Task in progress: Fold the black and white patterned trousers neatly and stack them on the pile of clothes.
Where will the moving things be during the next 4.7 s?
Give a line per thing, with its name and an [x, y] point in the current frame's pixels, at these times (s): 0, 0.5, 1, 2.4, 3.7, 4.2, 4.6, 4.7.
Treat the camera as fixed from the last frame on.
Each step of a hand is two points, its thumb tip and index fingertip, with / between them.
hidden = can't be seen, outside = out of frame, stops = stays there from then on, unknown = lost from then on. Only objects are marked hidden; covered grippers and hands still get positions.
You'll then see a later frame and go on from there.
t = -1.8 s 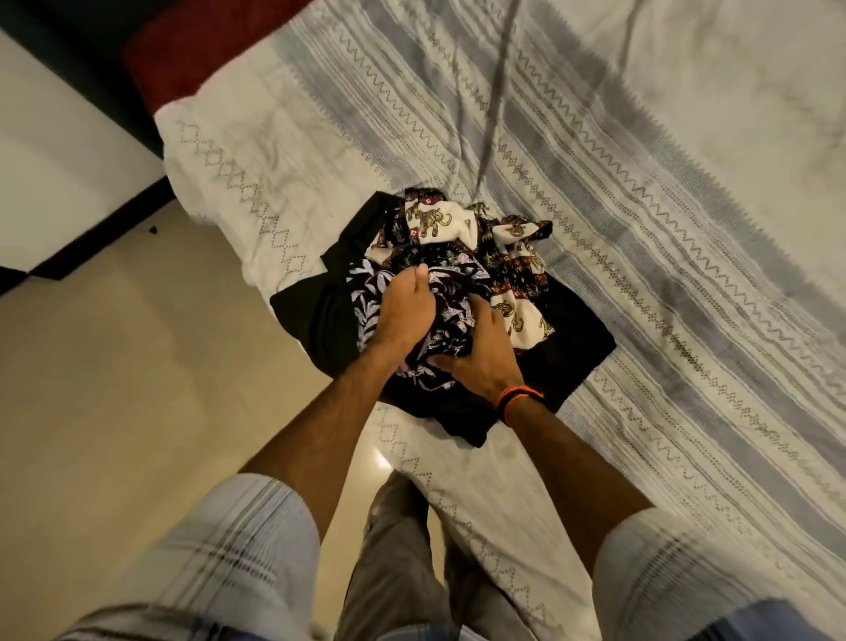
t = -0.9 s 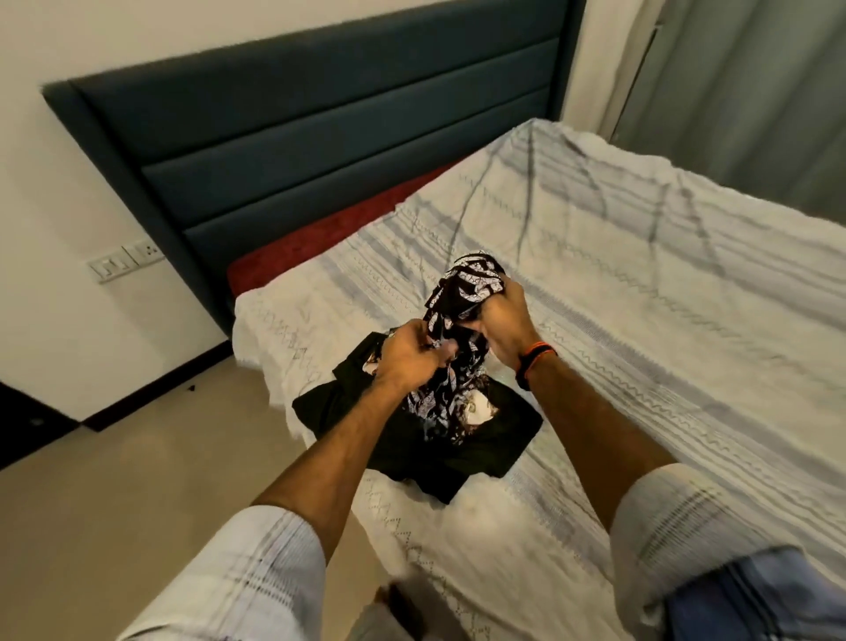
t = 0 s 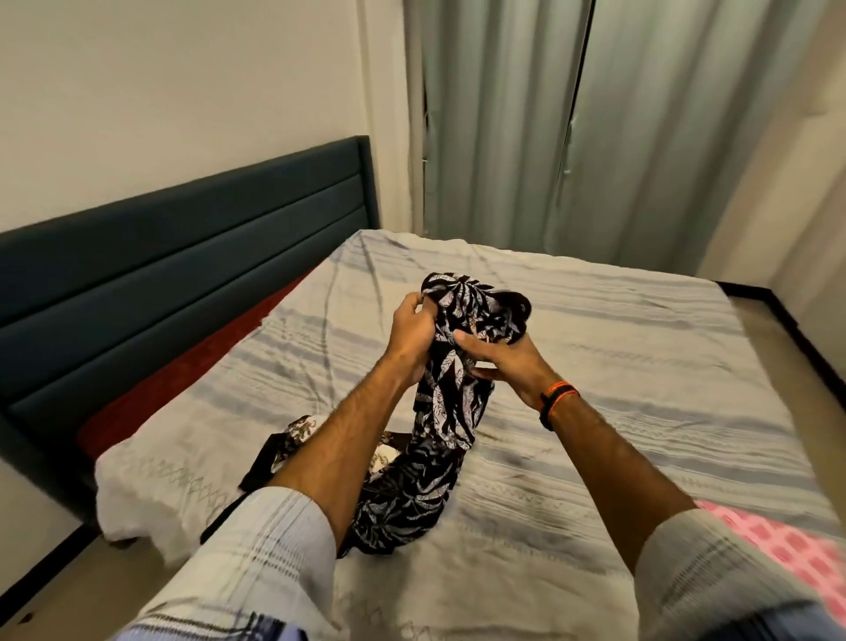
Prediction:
black and white leaf-print trousers: [443, 416] [546, 414] [598, 396] [583, 367] [548, 398] [579, 361] [560, 369] [552, 370]
left hand: [435, 300]/[443, 302] [548, 274]/[546, 262] [591, 337]/[575, 322] [578, 320]/[561, 331] [551, 271]/[561, 276] [531, 266]/[537, 273] [545, 261]/[555, 261] [543, 257]/[549, 257]
right hand: [453, 336]/[460, 321] [566, 308]/[569, 312] [631, 268]/[618, 269] [617, 239]/[632, 213] [578, 315]/[573, 310] [623, 315]/[621, 320] [547, 329]/[570, 319] [548, 325]/[568, 325]

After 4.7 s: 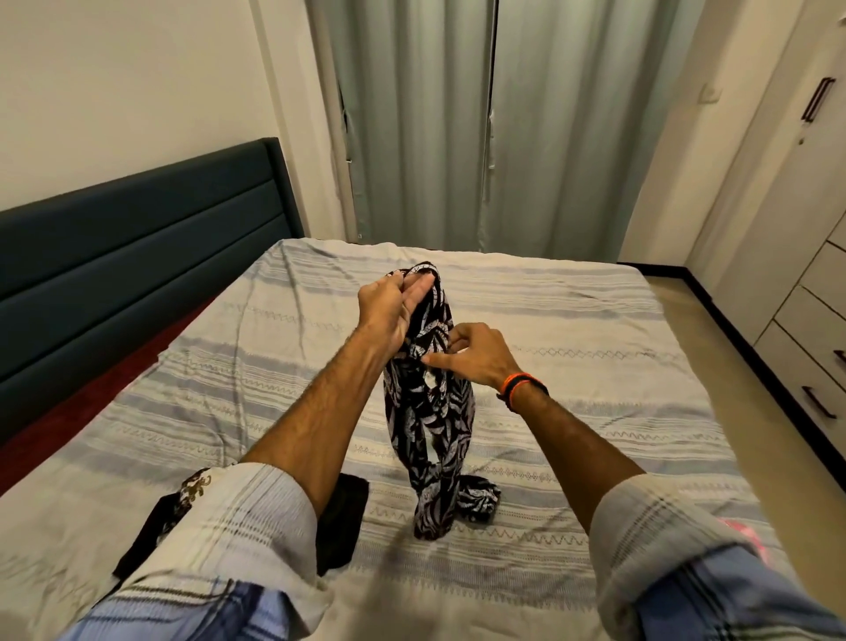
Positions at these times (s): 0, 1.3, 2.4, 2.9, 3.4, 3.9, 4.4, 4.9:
black and white leaf-print trousers: [430, 410] [436, 428] [425, 407] [434, 382] [441, 394] [437, 434] [439, 436] [436, 406]
left hand: [404, 277]/[414, 276] [400, 334]/[411, 325] [361, 295]/[349, 289] [361, 276]/[350, 274] [368, 272]/[350, 281] [449, 309]/[443, 311] [437, 345]/[461, 317] [431, 309]/[411, 296]
right hand: [421, 356]/[445, 352] [502, 356]/[495, 361] [517, 331]/[510, 305] [531, 256]/[530, 265] [527, 261]/[538, 271] [443, 280]/[451, 304] [439, 309]/[436, 307] [455, 268]/[450, 267]

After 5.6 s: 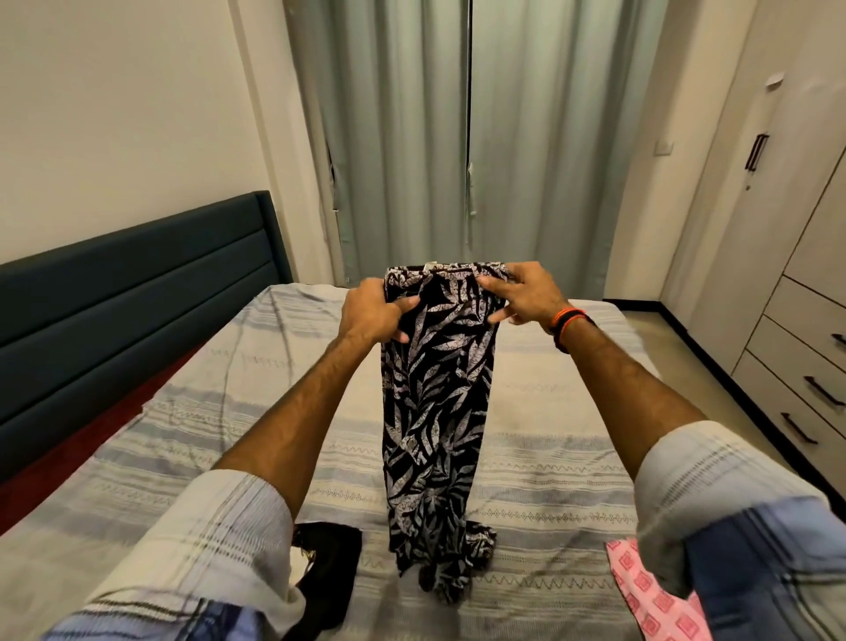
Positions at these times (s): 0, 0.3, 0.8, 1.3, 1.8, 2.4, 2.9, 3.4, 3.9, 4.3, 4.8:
black and white leaf-print trousers: [436, 416] [442, 391] [443, 316] [435, 289] [448, 305] [453, 340] [451, 380] [445, 256] [437, 383] [434, 474] [453, 608]
left hand: [420, 295]/[408, 292] [416, 247]/[406, 239] [408, 142]/[397, 134] [402, 76]/[382, 78] [391, 94]/[380, 105] [406, 176]/[402, 193] [418, 280]/[408, 296] [408, 148]/[407, 153] [396, 370]/[390, 375] [402, 505]/[394, 513] outside
right hand: [478, 278]/[484, 287] [488, 232]/[486, 239] [507, 117]/[504, 141] [526, 50]/[529, 71] [522, 60]/[516, 90] [517, 148]/[515, 169] [483, 265]/[488, 277] [504, 128]/[502, 136] [485, 353]/[483, 363] [502, 497]/[500, 509] outside

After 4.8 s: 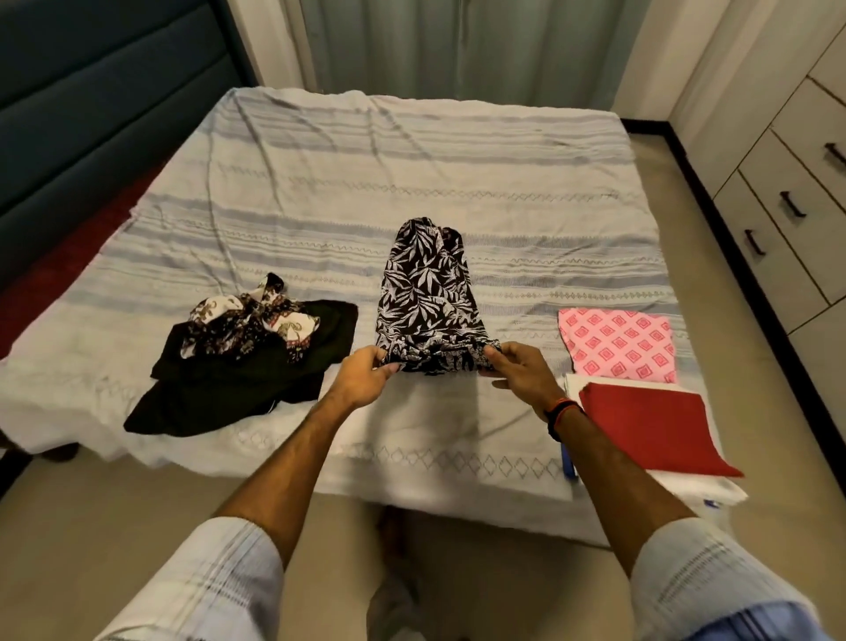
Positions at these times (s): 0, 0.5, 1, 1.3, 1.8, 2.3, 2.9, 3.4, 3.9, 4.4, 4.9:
black and white leaf-print trousers: [428, 301] [438, 353] [431, 324] [429, 310] [430, 299] [429, 309] [429, 314] [430, 321] [446, 368] [450, 351] [440, 327]
left hand: [394, 366]/[386, 371] [405, 449]/[397, 452] [404, 403]/[402, 406] [407, 359]/[402, 362] [419, 318]/[400, 304] [423, 406]/[423, 370] [397, 404]/[417, 372] [395, 403]/[416, 386] [399, 449]/[409, 434] [401, 404]/[406, 394] [394, 314]/[397, 302]
right hand: [485, 349]/[488, 363] [495, 432]/[495, 439] [482, 383]/[483, 394] [475, 349]/[476, 348] [457, 309]/[469, 302] [455, 397]/[450, 370] [475, 393]/[452, 369] [483, 393]/[472, 385] [519, 431]/[500, 427] [525, 388]/[505, 385] [490, 306]/[481, 302]

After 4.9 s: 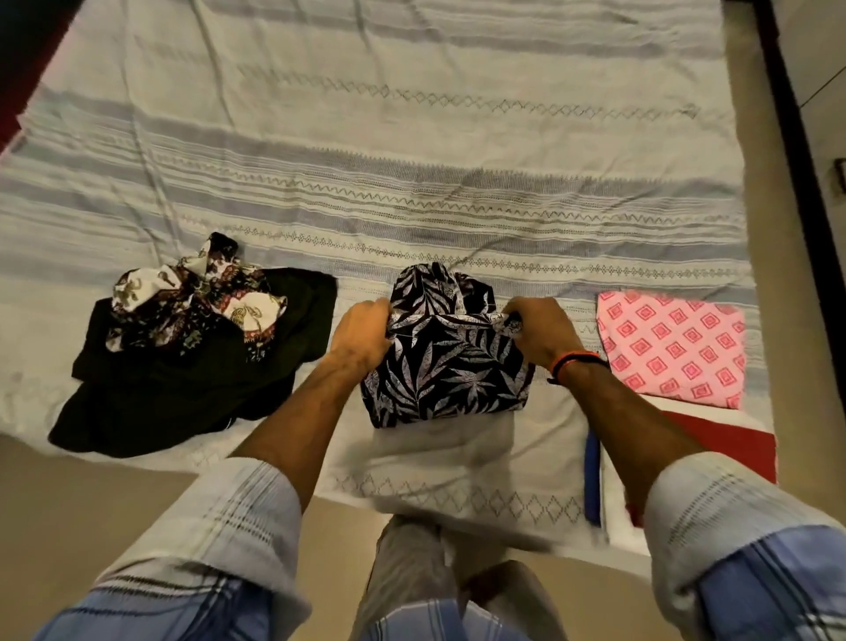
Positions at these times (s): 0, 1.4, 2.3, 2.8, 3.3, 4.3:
black and white leaf-print trousers: [446, 354] [443, 377] [493, 349] [585, 350] [590, 374] [591, 360]
left hand: [381, 333]/[385, 311] [418, 316]/[393, 320] [489, 299]/[475, 291] [646, 313]/[642, 301] [637, 346]/[606, 324] [680, 365]/[654, 322]
right hand: [518, 327]/[506, 318] [466, 314]/[493, 316] [545, 290]/[571, 283] [717, 294]/[724, 291] [742, 346]/[766, 323] [709, 350]/[718, 323]

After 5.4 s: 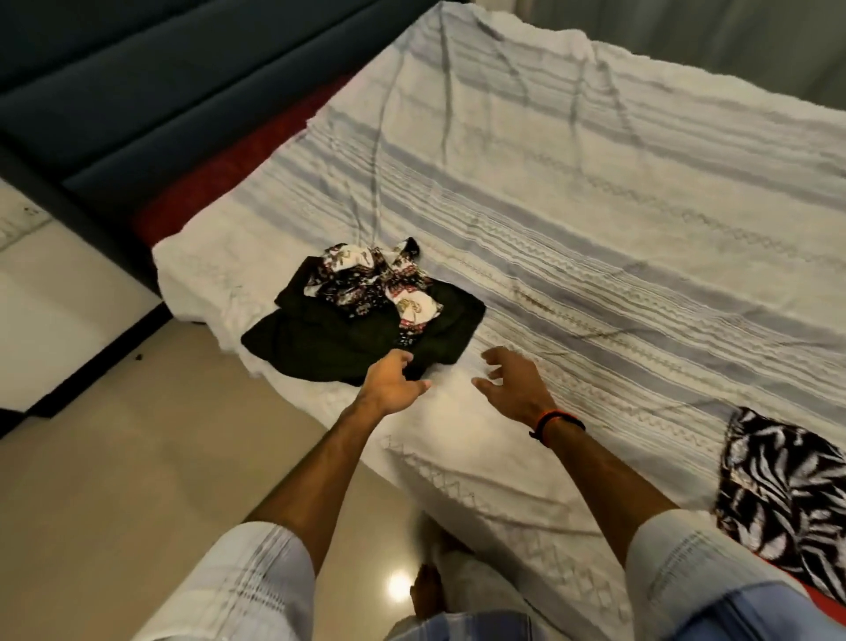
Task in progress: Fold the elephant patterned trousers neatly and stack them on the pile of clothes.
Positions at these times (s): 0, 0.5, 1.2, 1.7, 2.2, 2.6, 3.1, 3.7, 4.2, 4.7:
elephant-print trousers: [370, 282] [370, 282] [378, 292] [375, 296] [363, 264] [372, 238] [389, 205] [407, 234] [487, 231] [595, 251]
left hand: [429, 382]/[407, 357] [363, 317]/[351, 308] [345, 288]/[323, 280] [319, 270]/[325, 275] [355, 245]/[316, 239] [316, 199]/[327, 200] [331, 93]/[349, 83] [378, 223]/[357, 199] [508, 194]/[471, 183] [650, 134]/[651, 159]
right hand: [473, 379]/[484, 357] [409, 311]/[415, 297] [357, 272]/[361, 256] [348, 256]/[351, 260] [332, 180]/[327, 202] [352, 143]/[352, 157] [360, 212]/[377, 208] [408, 67]/[394, 88] [561, 47]/[559, 53] [758, 97]/[745, 93]

